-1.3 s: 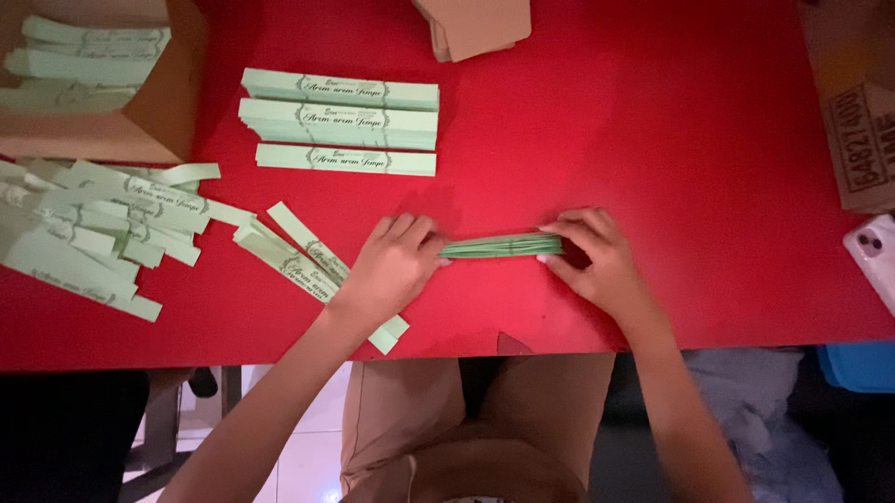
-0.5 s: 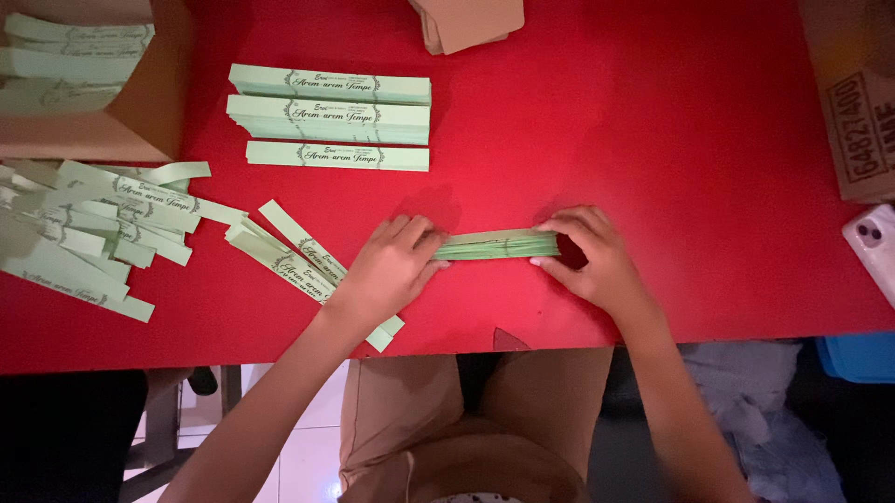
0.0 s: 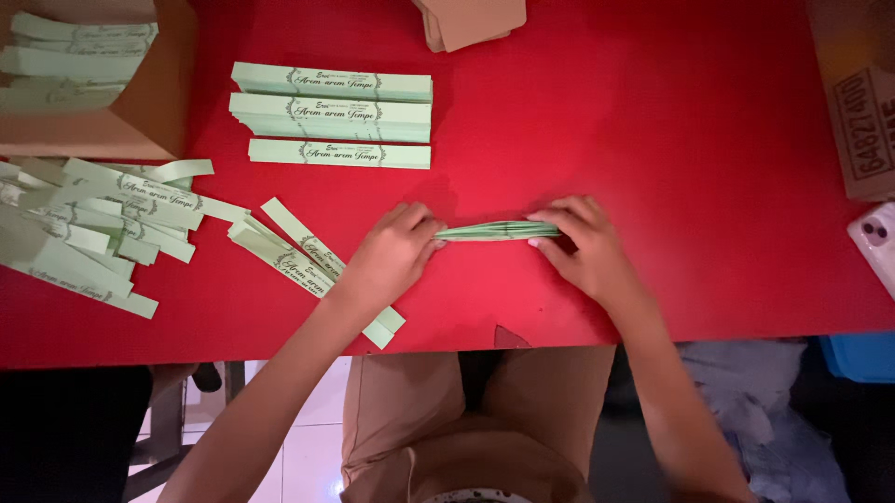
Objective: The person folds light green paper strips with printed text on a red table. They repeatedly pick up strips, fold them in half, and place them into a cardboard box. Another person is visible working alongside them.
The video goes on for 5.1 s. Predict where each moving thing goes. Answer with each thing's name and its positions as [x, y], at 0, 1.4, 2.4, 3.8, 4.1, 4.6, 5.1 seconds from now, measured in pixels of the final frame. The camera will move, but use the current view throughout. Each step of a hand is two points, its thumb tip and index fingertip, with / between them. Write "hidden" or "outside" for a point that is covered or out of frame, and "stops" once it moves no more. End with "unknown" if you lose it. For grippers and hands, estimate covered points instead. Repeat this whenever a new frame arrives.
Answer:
stack of green paper strips: [496, 231] [335, 151] [342, 147] stops
left hand: [442, 251]/[438, 244] [247, 151]/[218, 133] [270, 147]/[234, 118] [233, 142]/[228, 124] [230, 140]/[229, 125] [220, 137]/[216, 120] [291, 255]/[219, 228]
right hand: [535, 244]/[531, 225] [425, 157]/[446, 137] [421, 157]/[439, 153] [436, 172]/[436, 139] [431, 176]/[429, 150] [427, 167]/[428, 140] [354, 280]/[360, 252]

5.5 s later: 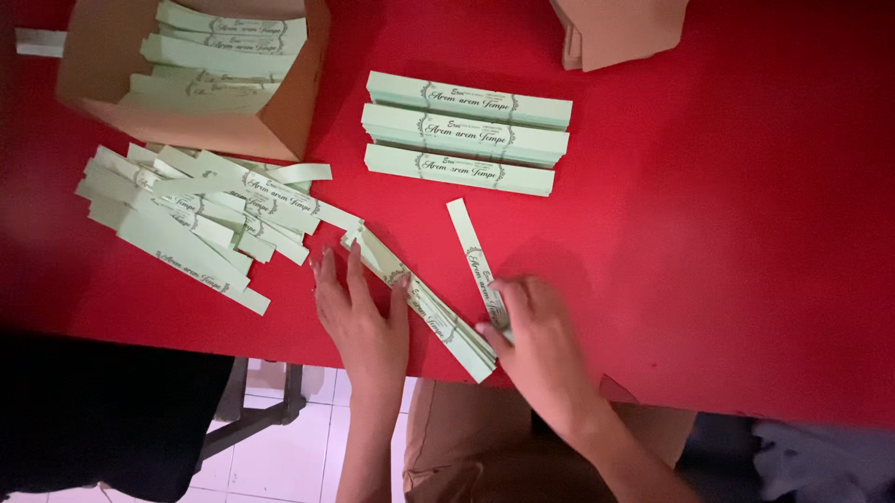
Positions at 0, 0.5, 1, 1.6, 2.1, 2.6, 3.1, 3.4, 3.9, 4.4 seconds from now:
thin bunch of green paper strips: [484, 279] [470, 302] [472, 306] [495, 326] [599, 320] [431, 279] [431, 274] [423, 266] [468, 275] [495, 316]
left hand: [401, 283]/[357, 253] [397, 285]/[362, 255] [441, 320]/[420, 278] [438, 318]/[410, 278] [434, 319]/[380, 283] [410, 357]/[392, 317] [410, 352]/[399, 312] [409, 352]/[398, 310] [430, 348]/[423, 308] [461, 333]/[463, 384]
right hand: [486, 329]/[496, 296] [511, 342]/[509, 311] [506, 338]/[517, 334] [520, 414]/[532, 360] [646, 373]/[646, 354] [431, 345]/[427, 323] [433, 307]/[445, 278] [430, 297]/[430, 263] [457, 296]/[457, 257] [491, 341]/[493, 289]

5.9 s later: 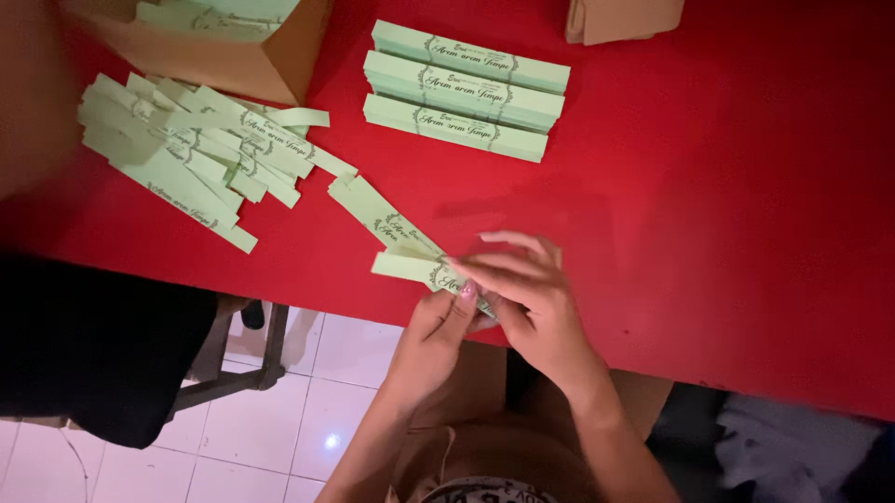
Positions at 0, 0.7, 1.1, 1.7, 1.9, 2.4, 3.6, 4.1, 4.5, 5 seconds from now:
thin bunch of green paper strips: [454, 279] [442, 279] [434, 284] [396, 275] [393, 273] [399, 279] [387, 302] [389, 319] [389, 338] [393, 318]
left hand: [467, 294]/[498, 301] [425, 273]/[476, 246] [409, 281]/[455, 255] [360, 277]/[379, 255] [362, 278]/[370, 244] [395, 294]/[407, 259] [418, 323]/[430, 302] [427, 332]/[440, 314] [421, 346]/[447, 338] [408, 344]/[450, 336]
right hand: [480, 285]/[457, 266] [479, 311]/[475, 273] [499, 321]/[494, 303] [478, 333]/[481, 286] [483, 326]/[480, 289] [470, 335]/[478, 293] [485, 329]/[478, 302] [481, 330]/[489, 282] [484, 331]/[486, 292] [475, 339]/[485, 301]

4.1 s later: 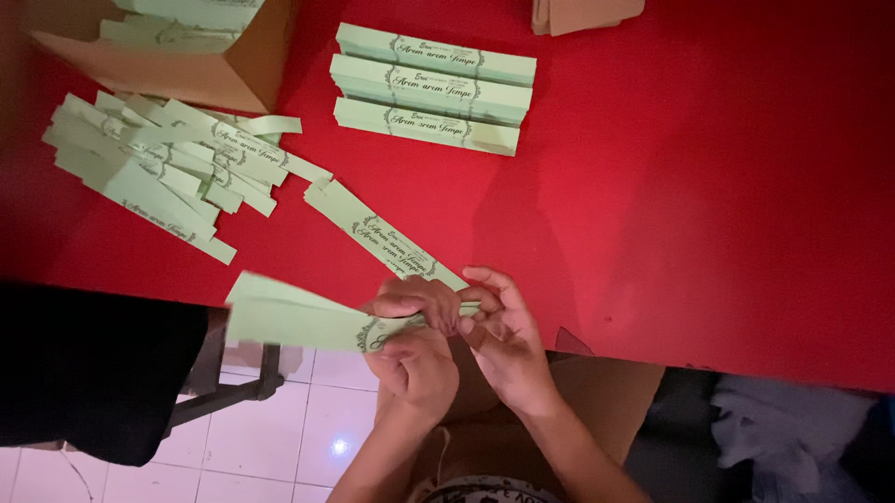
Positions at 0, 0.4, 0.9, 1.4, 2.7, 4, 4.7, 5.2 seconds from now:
thin bunch of green paper strips: [366, 324] [368, 344] [370, 323] [404, 283] [420, 117] stops
loose bundle of green paper strips: [389, 246] [389, 246] [389, 246] [389, 246] [389, 246] [389, 246] [382, 240] [372, 257]
left hand: [401, 335]/[413, 317] [398, 349]/[423, 340] [382, 348]/[426, 337] [347, 271]/[379, 272] [336, 104]/[318, 79] [340, 108]/[318, 93] [309, 222]/[314, 225] [349, 310]/[350, 343]
right hand: [462, 330]/[468, 281] [465, 330]/[466, 291] [457, 339]/[465, 300] [496, 320]/[500, 307] [506, 140]/[530, 135] [515, 139]/[537, 141] [380, 268]/[406, 233] [383, 279]/[373, 254]

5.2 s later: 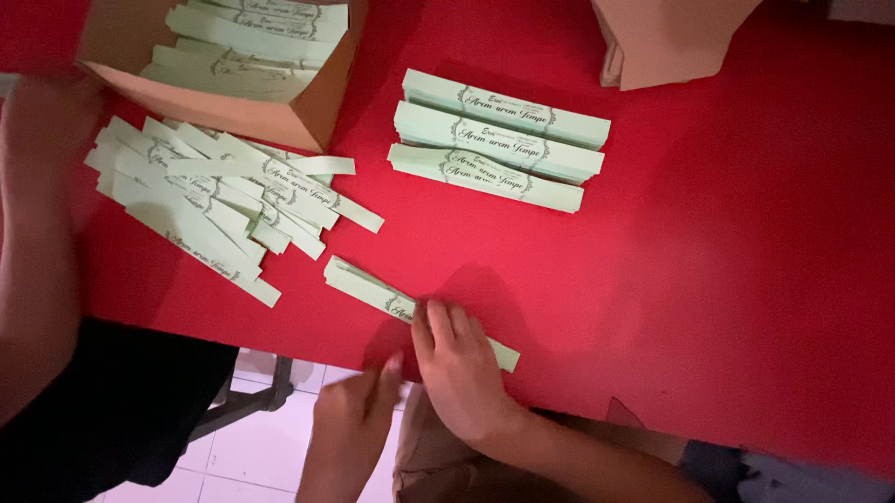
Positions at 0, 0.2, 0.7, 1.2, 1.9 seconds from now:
loose bundle of green paper strips: [421, 314] [419, 326] [420, 392] [404, 388] [594, 204]
left hand: [397, 373]/[395, 404] [403, 415]/[419, 446] [409, 402]/[426, 419] [432, 406]/[433, 437] [613, 227]/[606, 253]
right hand: [432, 340]/[422, 312] [424, 355]/[418, 326] [429, 415]/[421, 398] [454, 444]/[462, 400] [582, 241]/[579, 266]

